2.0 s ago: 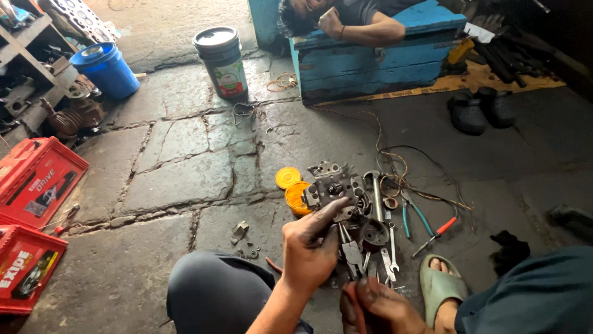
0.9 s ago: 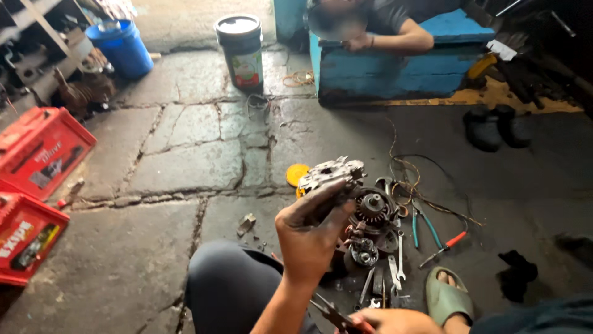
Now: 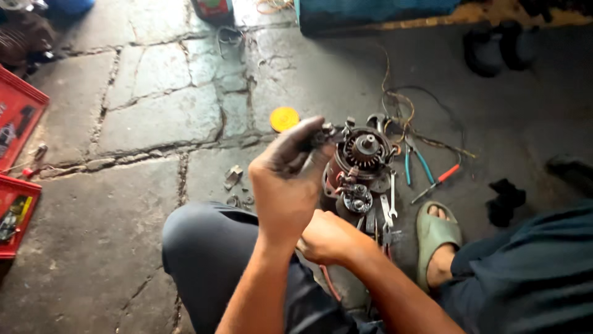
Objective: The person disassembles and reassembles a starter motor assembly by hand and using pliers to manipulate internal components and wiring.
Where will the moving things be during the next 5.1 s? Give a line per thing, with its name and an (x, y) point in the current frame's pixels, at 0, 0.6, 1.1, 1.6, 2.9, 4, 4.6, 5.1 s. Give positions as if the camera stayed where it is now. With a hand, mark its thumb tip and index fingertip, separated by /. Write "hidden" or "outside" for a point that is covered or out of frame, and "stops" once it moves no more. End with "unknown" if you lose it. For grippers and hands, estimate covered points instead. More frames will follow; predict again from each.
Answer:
metal brush holder plate: (322, 137) (338, 143) (346, 147) (361, 143) (319, 125) (386, 97) (361, 129) (358, 141)
red-handled pliers: (293, 223) (270, 205) stops
left hand: (331, 145)/(320, 117) (344, 165)/(356, 133) (350, 159)/(344, 133) (334, 141)/(343, 135) (297, 127)/(287, 119) (361, 89)/(346, 55) (333, 133)/(337, 107) (339, 160)/(334, 136)
right hand: (300, 240)/(302, 238) (361, 167)/(367, 147) (456, 145)/(457, 128) (383, 151)/(365, 163) (330, 232)/(329, 237) (420, 129)/(393, 110) (390, 151)/(373, 116) (393, 144)/(364, 124)

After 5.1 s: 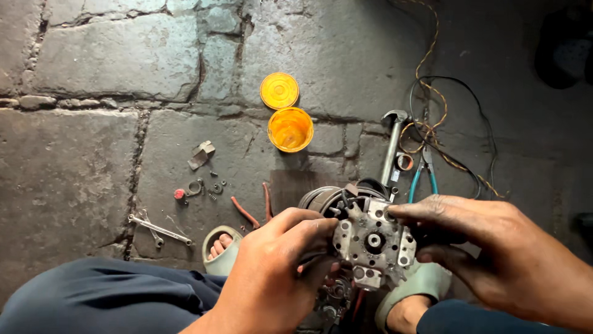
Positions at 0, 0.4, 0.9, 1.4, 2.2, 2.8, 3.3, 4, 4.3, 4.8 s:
metal brush holder plate: (373, 241) (372, 240) (376, 244) (376, 240) (376, 240) (370, 241) (369, 235) (359, 235) (361, 230) (365, 234)
left hand: (334, 268)/(337, 228) (333, 259)/(334, 234) (335, 251)/(331, 234) (334, 234)/(332, 225) (331, 242)/(332, 234) (329, 245)/(328, 234) (343, 262)/(336, 188) (355, 247)/(337, 166) (352, 273)/(361, 184) (353, 277)/(385, 212)
right hand: (429, 258)/(392, 210) (427, 255)/(389, 212) (418, 239)/(392, 216) (410, 226)/(397, 199) (414, 219)/(389, 200) (400, 219)/(382, 198) (408, 222)/(396, 191) (403, 224)/(401, 220) (368, 291)/(380, 260) (385, 273)/(391, 257)

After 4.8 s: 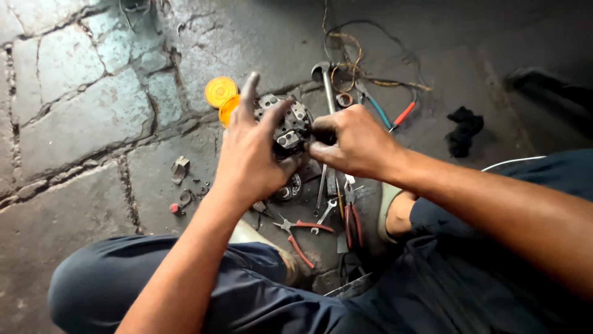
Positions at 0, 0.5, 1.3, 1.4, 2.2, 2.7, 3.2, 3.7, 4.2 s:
metal brush holder plate: (285, 123) (289, 133) (294, 136) (294, 135) (293, 135) (292, 132) stops
left hand: (297, 163)/(286, 98) (294, 176)/(263, 84) (297, 175)/(288, 65) (296, 173)/(289, 67) (301, 164)/(282, 68) (297, 132)/(287, 79) (300, 145)/(289, 85) (297, 151)/(292, 91) (293, 161)/(293, 97)
right hand: (313, 147)/(317, 138) (312, 157)/(316, 151) (310, 162)/(314, 155) (310, 161)/(313, 155) (297, 180)/(304, 178) (296, 183)/(298, 172) (311, 164)/(317, 160) (326, 154)/(325, 142) (323, 151)/(324, 142)

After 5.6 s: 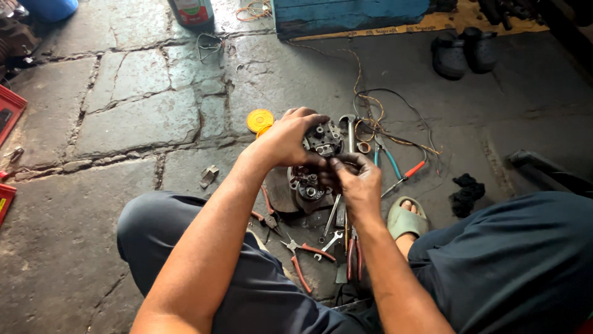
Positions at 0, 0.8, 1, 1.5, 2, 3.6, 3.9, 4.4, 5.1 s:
metal brush holder plate: (322, 137) (323, 135) (323, 138) (323, 138) (318, 134) (253, 61) (255, 60) (268, 76) (296, 98)
left hand: (321, 164)/(327, 116) (329, 160)/(328, 116) (323, 163)/(330, 120) (320, 164)/(329, 122) (322, 157)/(323, 117) (285, 69)/(261, 47) (274, 75)/(257, 47) (282, 95)/(259, 58) (302, 128)/(293, 74)
right hand: (335, 159)/(335, 157) (337, 159)/(341, 155) (335, 161)/(340, 153) (341, 159)/(340, 154) (327, 166)/(331, 153) (314, 160)/(321, 143) (321, 156)/(328, 139) (333, 157)/(347, 132) (333, 168)/(341, 160)

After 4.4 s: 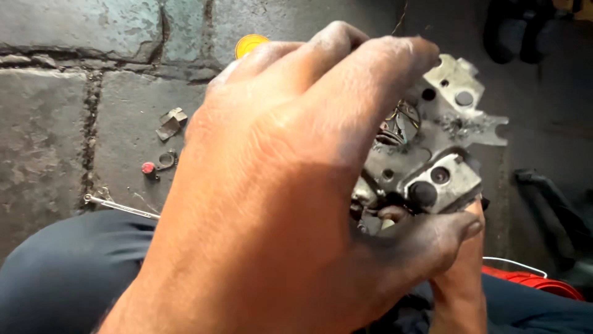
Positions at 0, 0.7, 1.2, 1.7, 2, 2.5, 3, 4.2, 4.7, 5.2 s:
metal brush holder plate: (422, 139) (430, 167) (425, 191) (415, 193) (408, 193) (407, 183) (413, 191) (417, 197) (418, 193) (417, 205)
left hand: (443, 217)/(415, 63) (413, 233)/(459, 110) (402, 239)/(459, 158) (391, 240)/(439, 142) (395, 245)/(429, 140) (379, 231)/(431, 143) (379, 232)/(439, 155) (380, 230)/(439, 155) (382, 228)/(441, 151) (376, 219)/(458, 151)
right hand: (401, 213)/(438, 173) (397, 231)/(415, 224) (382, 232)/(403, 225) (380, 235)/(405, 229) (390, 237)/(406, 226) (410, 230)/(411, 215) (398, 242)/(414, 234) (406, 245)/(423, 248) (409, 247)/(423, 244) (403, 253)/(424, 249)

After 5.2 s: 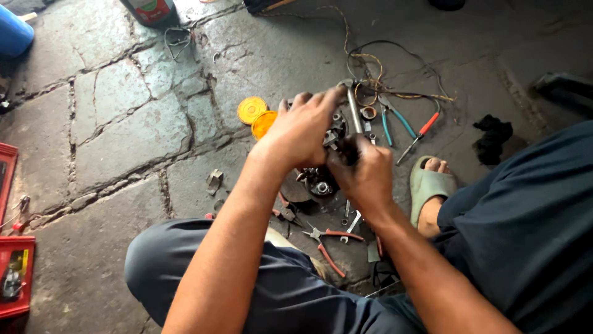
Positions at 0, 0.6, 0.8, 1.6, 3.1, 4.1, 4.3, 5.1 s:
left hand: (314, 149)/(333, 90) (317, 147)/(349, 110) (320, 147)/(348, 110) (304, 146)/(339, 110) stops
right hand: (329, 155)/(341, 148) (331, 152)/(342, 152) (330, 152)/(339, 151) (336, 154)/(341, 148) (343, 143)/(340, 137) (330, 157)/(335, 151) (326, 157)/(335, 154) (325, 156)/(338, 156)

